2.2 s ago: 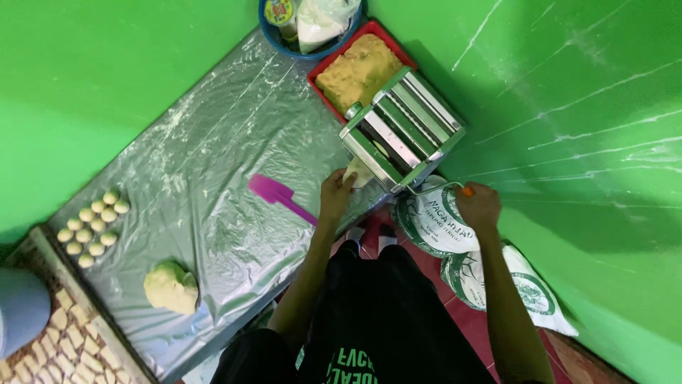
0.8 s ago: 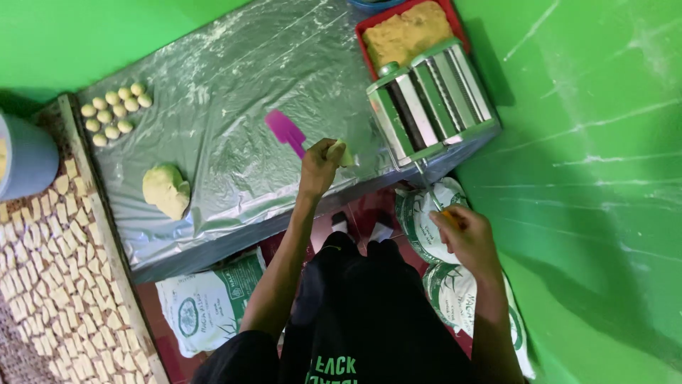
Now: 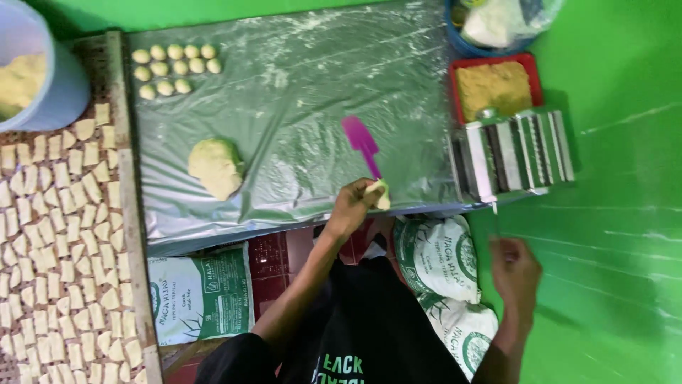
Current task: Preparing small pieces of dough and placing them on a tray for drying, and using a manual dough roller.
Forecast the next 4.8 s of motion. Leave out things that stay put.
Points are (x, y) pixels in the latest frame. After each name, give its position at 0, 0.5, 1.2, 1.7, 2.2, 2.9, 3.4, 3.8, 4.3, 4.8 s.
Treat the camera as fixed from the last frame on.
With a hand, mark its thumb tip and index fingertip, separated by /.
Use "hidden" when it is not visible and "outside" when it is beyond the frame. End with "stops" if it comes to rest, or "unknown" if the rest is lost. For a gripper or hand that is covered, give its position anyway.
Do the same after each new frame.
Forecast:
metal roller crank with orange handle: (499, 239) (520, 254) stops
pink plastic spatula: (365, 147) (365, 147) (365, 147) (387, 148) (381, 147) (351, 163) (350, 162) (350, 160) stops
flattened oval dough sheet: (379, 195) (347, 190) (317, 168) (328, 164) (318, 165) stops
left hand: (383, 191)/(384, 191) (333, 184)/(339, 182) (291, 175)/(286, 164) (325, 166)/(323, 153) (350, 169)/(333, 145) (344, 173)/(327, 146) (340, 175)/(325, 150) (338, 176)/(324, 151) (336, 178)/(320, 153) (332, 179)/(315, 153)
right hand: (490, 243)/(500, 246) (364, 182)/(339, 188) (337, 152)/(342, 151) (385, 160)/(395, 143) (381, 161)/(381, 150) (351, 182)/(354, 176) (342, 178)/(350, 178) (342, 176)/(351, 175) (344, 175)/(352, 170) (349, 173)/(356, 170)

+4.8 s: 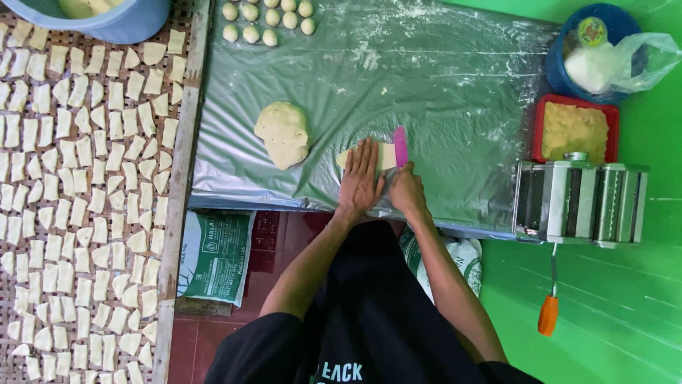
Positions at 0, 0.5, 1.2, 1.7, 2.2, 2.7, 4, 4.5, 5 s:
pink plastic spatula: (402, 158) (401, 163) (409, 192) (393, 164) (386, 164) (384, 162) (386, 159) (388, 163) (387, 171)
right hand: (400, 172)/(405, 171) (399, 182)/(403, 175) (409, 211)/(414, 203) (392, 178)/(393, 181) (384, 180)/(387, 179) (380, 181)/(387, 177) (381, 177)/(390, 171) (385, 181)/(391, 178) (385, 192)/(391, 186)

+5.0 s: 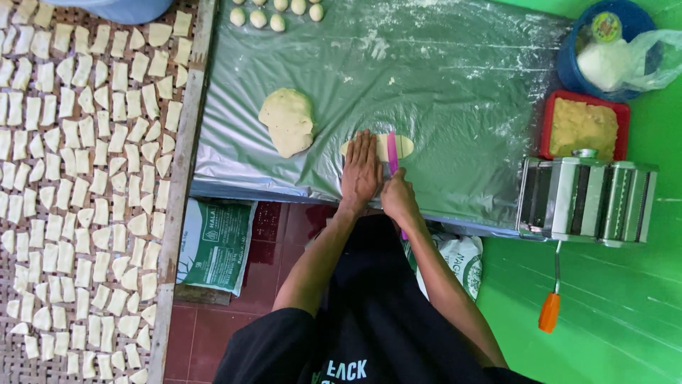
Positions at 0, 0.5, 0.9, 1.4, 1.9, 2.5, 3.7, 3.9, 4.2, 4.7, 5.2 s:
pink plastic spatula: (393, 163) (398, 182) (397, 174) (387, 162) (389, 164) (384, 159) (394, 167) stops
left hand: (378, 160)/(374, 134) (375, 158)/(371, 132) (373, 156)/(369, 132) (376, 153)/(370, 130) (375, 152)/(370, 131) (375, 152)/(370, 131) (382, 172)/(381, 162) (387, 178)/(387, 170) stops
right hand: (391, 184)/(396, 178) (397, 203)/(404, 194) (394, 187)/(399, 181) (384, 181)/(389, 172) (386, 179)/(389, 175) (382, 178)/(388, 173) (390, 170)/(391, 175) stops

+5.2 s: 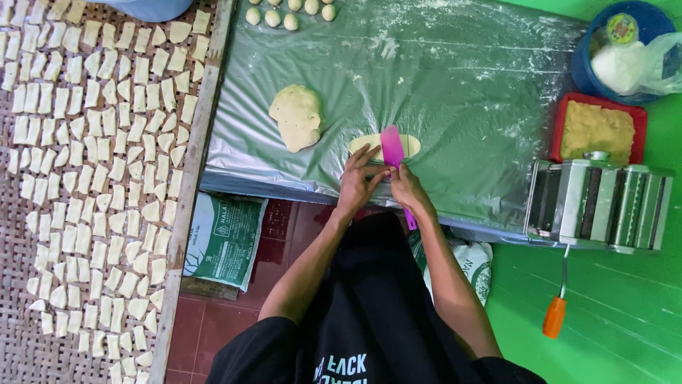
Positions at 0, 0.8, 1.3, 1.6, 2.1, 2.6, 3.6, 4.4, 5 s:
pink plastic spatula: (395, 161) (395, 154) (401, 147) (406, 167) (406, 165) (383, 158) (382, 156) (383, 186) (367, 163)
left hand: (390, 174)/(391, 169) (371, 156)/(376, 140) (379, 160)/(380, 144) (377, 157)/(379, 139) (380, 154)/(381, 135) (379, 156)/(378, 137) (365, 159)/(366, 143) (358, 155)/(359, 141) (358, 155)/(360, 144)
right hand: (394, 168)/(395, 174) (390, 175)/(396, 171) (397, 171)/(403, 161) (403, 197)/(411, 181) (404, 183)/(404, 182) (381, 183)/(385, 176) (376, 182)/(385, 172) (383, 210)/(387, 210) (365, 181)/(368, 184)

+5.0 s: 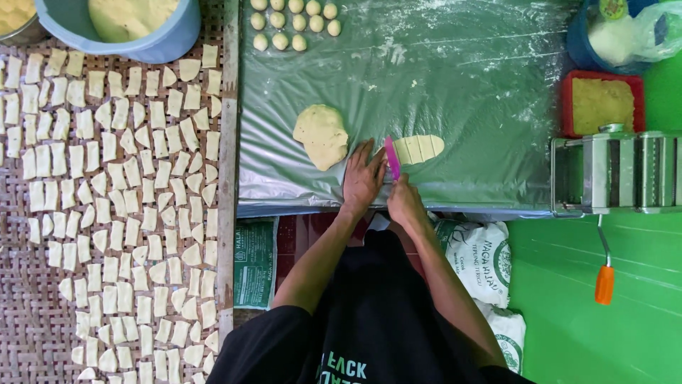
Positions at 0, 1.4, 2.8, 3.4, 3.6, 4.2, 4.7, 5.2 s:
pink plastic spatula: (394, 166) (400, 181) (473, 131) stops
small rounded dough piece: (438, 145) (438, 145) (439, 146) (442, 144) (437, 143) (442, 140) (439, 138) (452, 143)
small rounded dough piece: hidden hidden (394, 154) (393, 144) (395, 146) (411, 149) (425, 155) (411, 201)
left hand: (385, 161)/(385, 149) (381, 158)/(378, 147) (394, 151)/(394, 149) (388, 147)/(388, 142) (390, 147)/(388, 142) (407, 149)/(406, 143) (437, 156)/(428, 147) (421, 194)/(415, 185)
right hand: (395, 185)/(395, 186) (401, 212)/(409, 197) (454, 135)/(450, 140) (456, 131)/(450, 137) (450, 134)/(447, 136) (456, 134)/(452, 137) (448, 133)/(452, 125) (464, 147)/(463, 144)

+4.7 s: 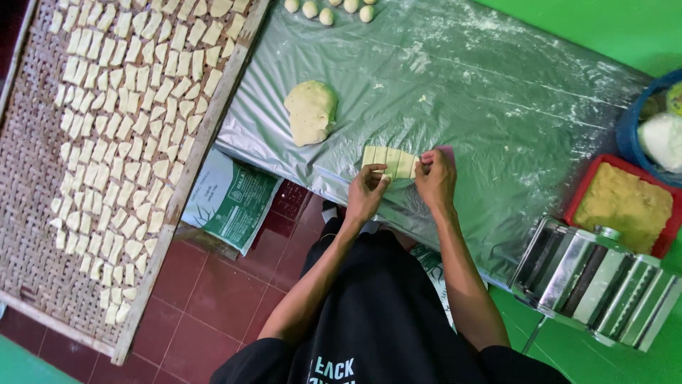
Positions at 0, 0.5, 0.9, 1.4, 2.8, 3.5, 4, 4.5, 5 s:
small rounded dough piece: (419, 167) (403, 183) (266, 226) (165, 325) (66, 307) (67, 309) (72, 299) (77, 289) (77, 289)
small rounded dough piece: (378, 175) (336, 210) (251, 252) (166, 332) hidden hidden (50, 292) (50, 284) (71, 269)
left hand: (389, 181)/(386, 169) (347, 208)/(347, 197) (245, 247)/(250, 236) (161, 326)/(160, 321) (58, 318)/(64, 315) (51, 322)/(58, 323) (52, 295)/(43, 289) (42, 288)/(38, 283) (64, 277)/(66, 273)
right hand: (418, 165)/(424, 159) (410, 184)/(408, 180) (274, 213)/(272, 207) (168, 319)/(160, 320) (71, 303)/(70, 299) (63, 303)/(64, 301) (52, 293)/(57, 287) (59, 279)/(62, 276) (80, 262)/(80, 260)

